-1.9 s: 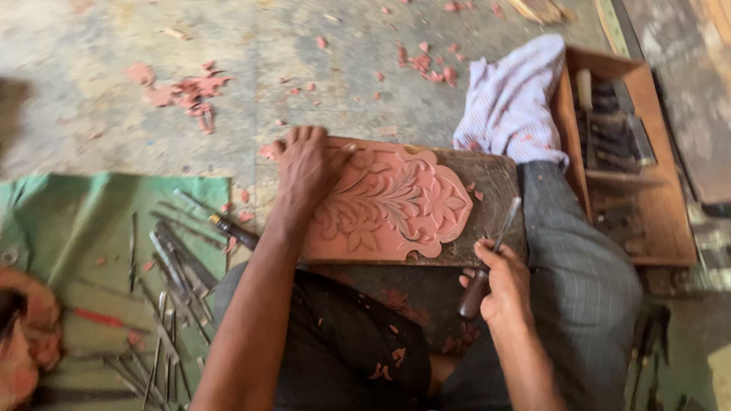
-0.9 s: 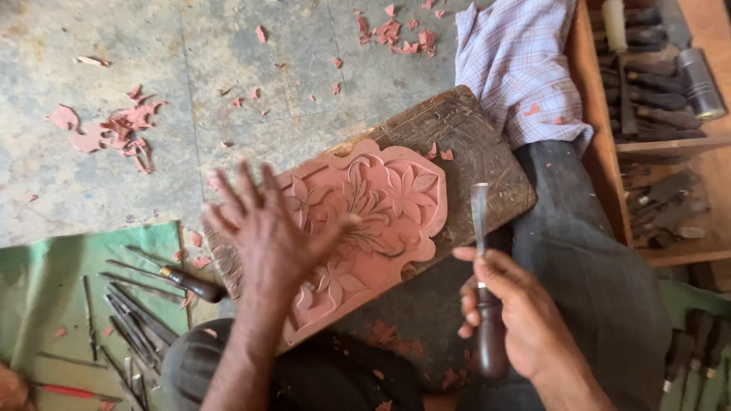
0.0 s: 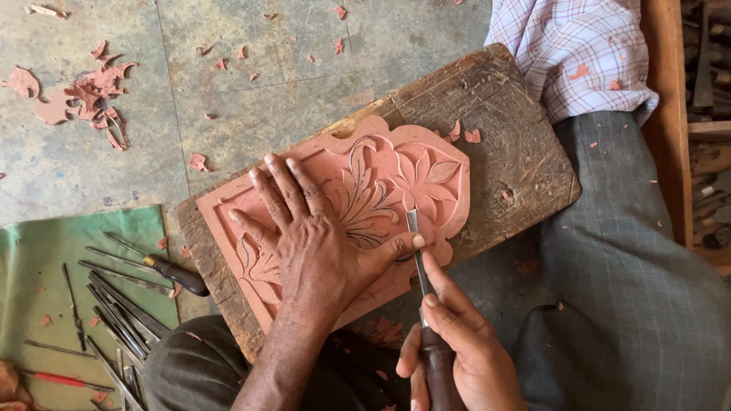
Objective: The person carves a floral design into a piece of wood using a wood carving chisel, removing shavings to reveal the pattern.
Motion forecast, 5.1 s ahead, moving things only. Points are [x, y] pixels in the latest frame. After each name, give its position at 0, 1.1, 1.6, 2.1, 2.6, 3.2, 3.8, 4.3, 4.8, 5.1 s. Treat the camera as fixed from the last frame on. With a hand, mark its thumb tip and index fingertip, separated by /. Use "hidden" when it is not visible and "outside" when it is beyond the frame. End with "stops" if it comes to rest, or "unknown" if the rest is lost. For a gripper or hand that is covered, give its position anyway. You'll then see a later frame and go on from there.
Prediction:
left hand: [422, 247]/[281, 165] [418, 244]/[281, 163] [419, 243]/[281, 164] [416, 241]/[281, 163] [418, 247]/[280, 166] [416, 245]/[279, 166] [413, 233]/[278, 164] stops
right hand: [432, 302]/[421, 257] [428, 298]/[418, 257] [429, 298]/[419, 258] [431, 295]/[420, 255] [434, 300]/[420, 257] [431, 297]/[419, 259] [437, 288]/[420, 248] [427, 292]/[418, 252] [429, 288]/[419, 249] [432, 288]/[416, 246]

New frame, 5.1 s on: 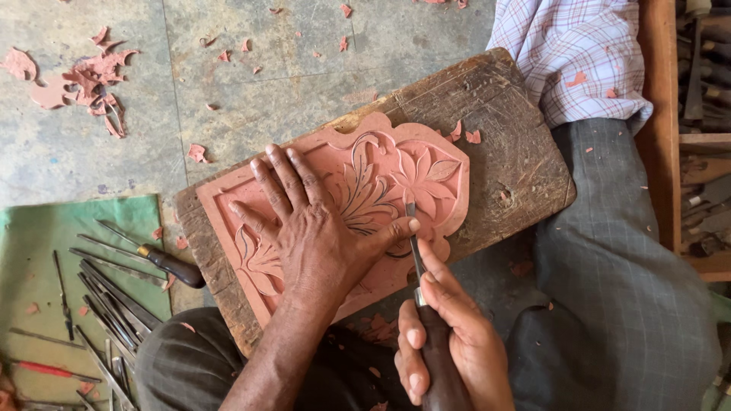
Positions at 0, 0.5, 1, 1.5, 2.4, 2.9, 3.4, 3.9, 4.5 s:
dark-handled carving chisel: [424, 303] [433, 288] [416, 305] [413, 306] [429, 300] [435, 291] [437, 292] [423, 293] [432, 282]
left hand: [416, 231]/[285, 156] [407, 212]/[277, 151] [415, 240]/[283, 153] [414, 235]/[286, 155] [413, 224]/[278, 153] [413, 219]/[275, 151] [415, 222]/[279, 151] [412, 221]/[276, 150] [409, 210]/[276, 150]
right hand: [432, 281]/[418, 239] [440, 268]/[415, 222] [417, 289]/[416, 244] [421, 286]/[415, 239] [438, 276]/[414, 234] [441, 269]/[413, 227] [443, 276]/[421, 233] [424, 269]/[414, 223] [441, 263]/[413, 221]

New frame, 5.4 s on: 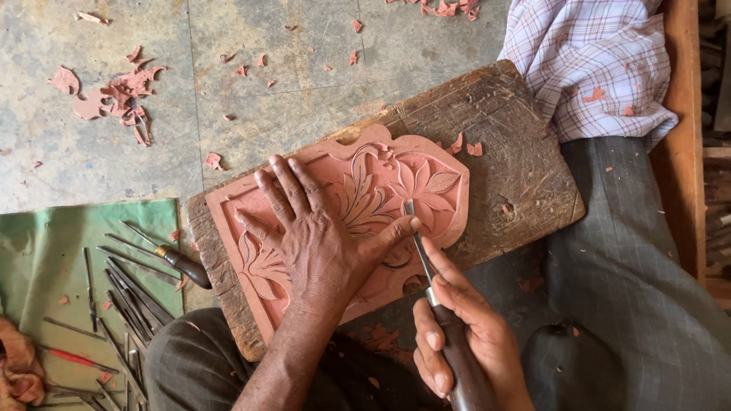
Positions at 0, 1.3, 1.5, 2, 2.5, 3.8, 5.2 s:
dark-handled carving chisel: [436, 303] [436, 321] [435, 321] [422, 318] [414, 312] [411, 317] [429, 321]
left hand: [416, 228]/[283, 162] [420, 254]/[298, 168] [420, 253]/[298, 169] [417, 247]/[298, 167] [412, 231]/[296, 168] [415, 238]/[299, 168] [417, 244]/[302, 170]
right hand: [448, 282]/[420, 241] [448, 305]/[428, 262] [448, 303]/[423, 259] [437, 300]/[421, 253] [434, 285]/[419, 234] [421, 292]/[418, 243] [437, 297]/[422, 250]

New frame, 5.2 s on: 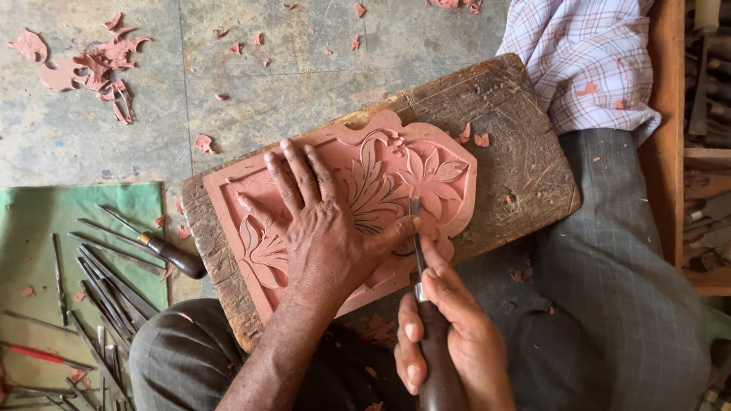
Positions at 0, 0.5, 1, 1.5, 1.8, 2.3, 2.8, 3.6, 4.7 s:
dark-handled carving chisel: [425, 301] [408, 300] [412, 302] [411, 298] [406, 299] [417, 305] [416, 305] [418, 306] [426, 310]
right hand: [435, 276]/[418, 234] [417, 270]/[415, 227] [421, 280]/[416, 234] [419, 271]/[417, 224] [413, 270]/[414, 224] [424, 285]/[420, 238] [427, 283]/[417, 240] [424, 282]/[416, 233] [436, 287]/[422, 252]

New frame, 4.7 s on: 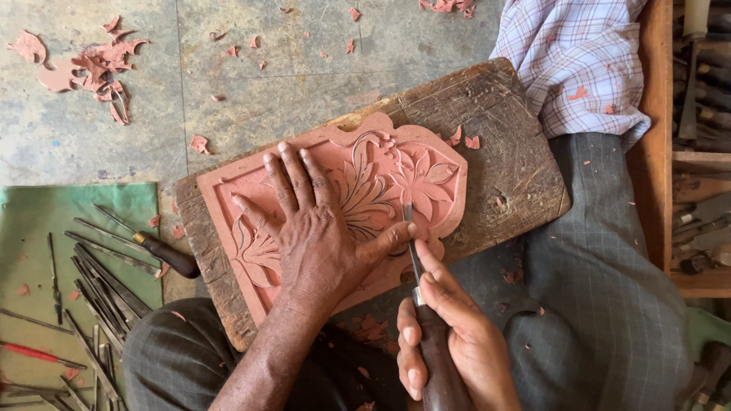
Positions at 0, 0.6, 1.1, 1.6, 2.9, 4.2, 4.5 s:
dark-handled carving chisel: [423, 304] [413, 301] [417, 301] [417, 300] [417, 297] [413, 293] [416, 288]
right hand: [433, 281]/[420, 247] [421, 278]/[413, 231] [429, 277]/[413, 233] [430, 280]/[416, 233] [426, 275]/[417, 229] [420, 274]/[414, 232] [424, 266]/[416, 221]

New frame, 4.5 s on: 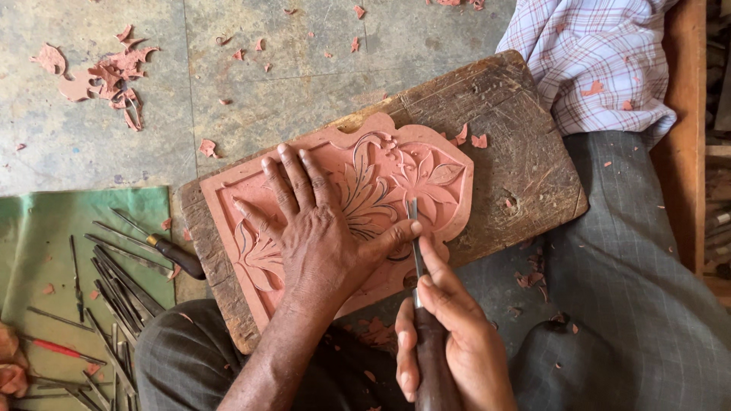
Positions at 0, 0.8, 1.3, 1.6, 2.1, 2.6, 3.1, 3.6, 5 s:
dark-handled carving chisel: [421, 304] [424, 300] [428, 311] [423, 307] [480, 306] [460, 317] [440, 323] [610, 190] [533, 163]
pink carved floral panel: [335, 216] [333, 218] [335, 219] [334, 220] [329, 227] [321, 231] [320, 232] [315, 226] [315, 226]
left hand: [418, 233]/[296, 157] [416, 229]/[294, 157] [416, 244]/[302, 163] [413, 237]/[299, 162] [396, 278]/[316, 208] [414, 256]/[272, 205] [419, 254]/[275, 202] [309, 299]/[202, 271] [287, 276]/[233, 258]
right hand: [429, 282]/[422, 233] [433, 276]/[420, 232] [440, 292]/[422, 249] [433, 285]/[421, 237] [496, 303]/[474, 248] [470, 304]/[440, 260] [446, 315]/[429, 272] [574, 206]/[580, 161] [514, 159]/[513, 157]

